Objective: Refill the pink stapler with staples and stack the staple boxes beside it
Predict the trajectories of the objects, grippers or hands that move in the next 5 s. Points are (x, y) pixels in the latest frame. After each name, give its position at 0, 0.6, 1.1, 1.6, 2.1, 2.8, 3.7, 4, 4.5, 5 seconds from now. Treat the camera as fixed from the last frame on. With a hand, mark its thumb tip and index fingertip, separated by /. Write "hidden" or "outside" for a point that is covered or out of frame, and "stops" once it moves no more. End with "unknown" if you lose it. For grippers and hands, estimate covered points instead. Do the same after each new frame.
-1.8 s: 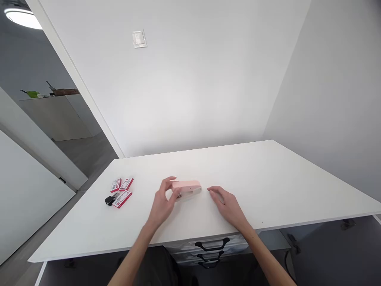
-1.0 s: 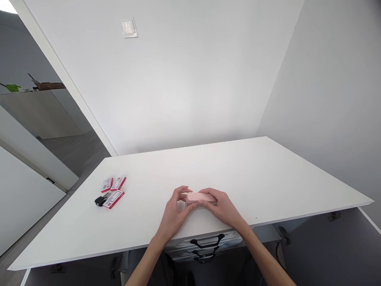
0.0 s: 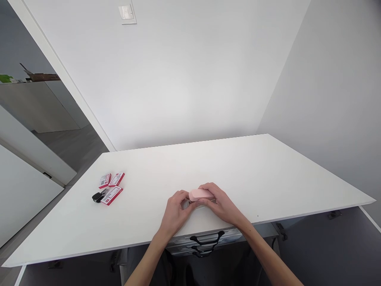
pink stapler: (201, 195) (203, 194) (207, 192) (208, 193) (213, 193) stops
red and white staple box: (112, 195) (112, 195) (112, 195) (112, 195) (112, 195) (112, 195) (112, 195) (112, 195) (116, 196) (120, 196)
left hand: (198, 200)/(194, 204) (205, 200)/(203, 199) (208, 198)/(209, 194) (208, 200)/(208, 195) (208, 201)/(207, 198) (207, 200)/(207, 197) (199, 194)/(199, 189) (197, 191)/(191, 182) (131, 193)/(127, 186) (126, 197)/(124, 191)
right hand: (200, 198)/(198, 193) (208, 190)/(205, 187) (211, 187)/(209, 185) (212, 186)/(210, 187) (225, 178)/(220, 180) (238, 178)/(237, 172) (240, 180)/(241, 176) (233, 183)/(232, 180) (204, 203)/(214, 219) (201, 208)/(206, 216)

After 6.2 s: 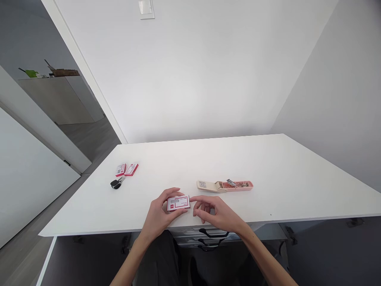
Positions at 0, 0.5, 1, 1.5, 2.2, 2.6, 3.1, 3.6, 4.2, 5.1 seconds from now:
red and white staple box: (179, 203) (180, 206) (186, 199) (188, 198) (192, 194) (191, 197) (192, 197) (193, 196) (194, 196) (191, 199)
left hand: (185, 208)/(180, 189) (190, 215)/(186, 197) (184, 206)/(183, 194) (181, 205)/(181, 192) (181, 199)/(181, 189) (180, 200)/(185, 193) (180, 200)/(185, 196) (180, 199)/(185, 194) (185, 202)/(186, 197) (185, 206)/(186, 196)
right hand: (195, 211)/(186, 202) (191, 217)/(188, 198) (195, 208)/(192, 196) (196, 206)/(193, 193) (202, 201)/(197, 195) (204, 202)/(198, 207) (205, 203)/(198, 210) (206, 201)/(196, 206) stops

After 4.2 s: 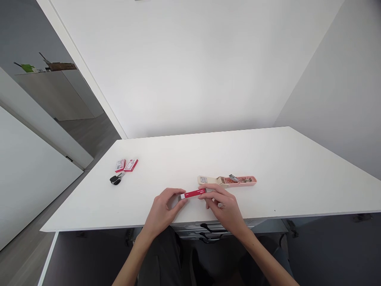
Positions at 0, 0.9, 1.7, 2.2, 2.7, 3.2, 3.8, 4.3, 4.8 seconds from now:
red and white staple box: (194, 193) (192, 196) (195, 189) (196, 198) (195, 200) (194, 208) (193, 204) (142, 175) (137, 176)
left hand: (185, 199)/(187, 193) (186, 202)/(187, 192) (184, 198)/(183, 190) (185, 199)/(186, 196) (186, 202)/(187, 198) (191, 220)/(190, 206) (188, 205)/(189, 204) (141, 176)/(136, 176) (161, 186)/(158, 186)
right hand: (207, 196)/(197, 200) (206, 199)/(196, 202) (209, 191)/(205, 191) (205, 194)/(205, 190) (205, 195)/(204, 192) (202, 200)/(201, 199) (201, 200)/(199, 195) (204, 197)/(199, 194) (204, 196)/(201, 197)

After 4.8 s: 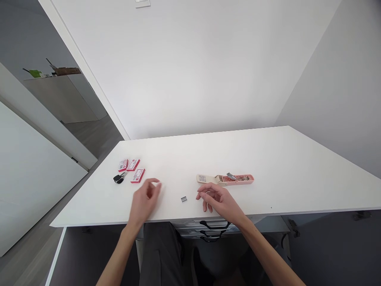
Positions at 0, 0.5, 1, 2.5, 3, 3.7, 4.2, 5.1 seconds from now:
pink stapler: (225, 179) (225, 179) (224, 179) (215, 181) (217, 181) (219, 182) (214, 182) (191, 191)
small strip of metal staples: (184, 199) (183, 198) (183, 194) (207, 178) hidden hidden hidden hidden
left hand: (161, 184)/(159, 184) (186, 198)/(185, 198) (183, 195)/(184, 194) (209, 179)/(211, 178) (211, 179)/(212, 180) (208, 183)/(208, 183) (205, 182)/(205, 181) (191, 198)/(189, 189)
right hand: (201, 193)/(199, 194) (255, 183)/(256, 176) (244, 182)/(243, 177) (228, 184)/(225, 177) (229, 184)/(225, 177) (231, 182)/(227, 173) (222, 176)/(212, 171) (194, 189)/(198, 192)

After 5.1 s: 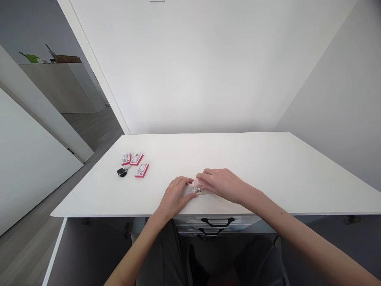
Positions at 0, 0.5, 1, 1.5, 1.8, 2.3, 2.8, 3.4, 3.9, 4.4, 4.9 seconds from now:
pink stapler: (198, 186) (197, 186) (205, 185) (204, 181) (197, 176) (177, 175) (194, 169) (219, 169) (213, 172) stops
red and white staple box: (142, 170) (142, 170) (142, 170) (142, 170) (142, 169) (141, 170) (143, 168) (176, 170) (205, 175) (205, 178) (205, 179)
left hand: (196, 194)/(194, 185) (196, 195)/(193, 185) (189, 188)/(188, 180) (162, 177)/(162, 172) (147, 174)/(146, 171) (145, 176)/(145, 173) (150, 178)/(147, 172) (175, 184)/(178, 173) (205, 192)/(213, 177) (203, 193)/(209, 175) (202, 191)/(208, 176)
right hand: (202, 184)/(205, 187) (199, 186)/(203, 189) (216, 192)/(212, 179) (215, 188)/(214, 184) (202, 185)/(203, 180) (183, 184)/(186, 182) (199, 177)/(203, 178) (219, 180)/(222, 172) (213, 187)/(215, 175) stops

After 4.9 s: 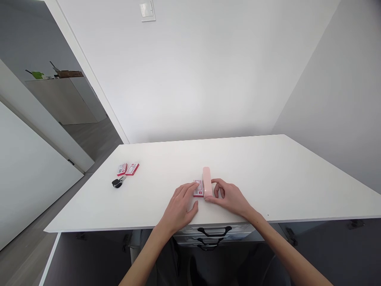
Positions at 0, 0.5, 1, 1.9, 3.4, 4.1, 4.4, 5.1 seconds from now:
red and white staple box: (132, 169) (134, 167) (150, 170) (174, 180) (199, 185) stops
red and white staple box: (122, 169) (122, 169) (122, 169) (122, 169) (122, 169) (122, 169) (122, 169) (149, 163)
left hand: (196, 202)/(201, 185) (152, 173)/(146, 167) (154, 174)/(150, 166) (177, 185)/(172, 173) (200, 195)/(192, 172) (157, 170)/(147, 164) (152, 168)/(140, 162) (153, 168)/(147, 159)
right hand: (207, 198)/(209, 185) (215, 184)/(213, 181) (215, 184)/(213, 182) (214, 184)/(212, 183) (215, 182)/(215, 190) stops

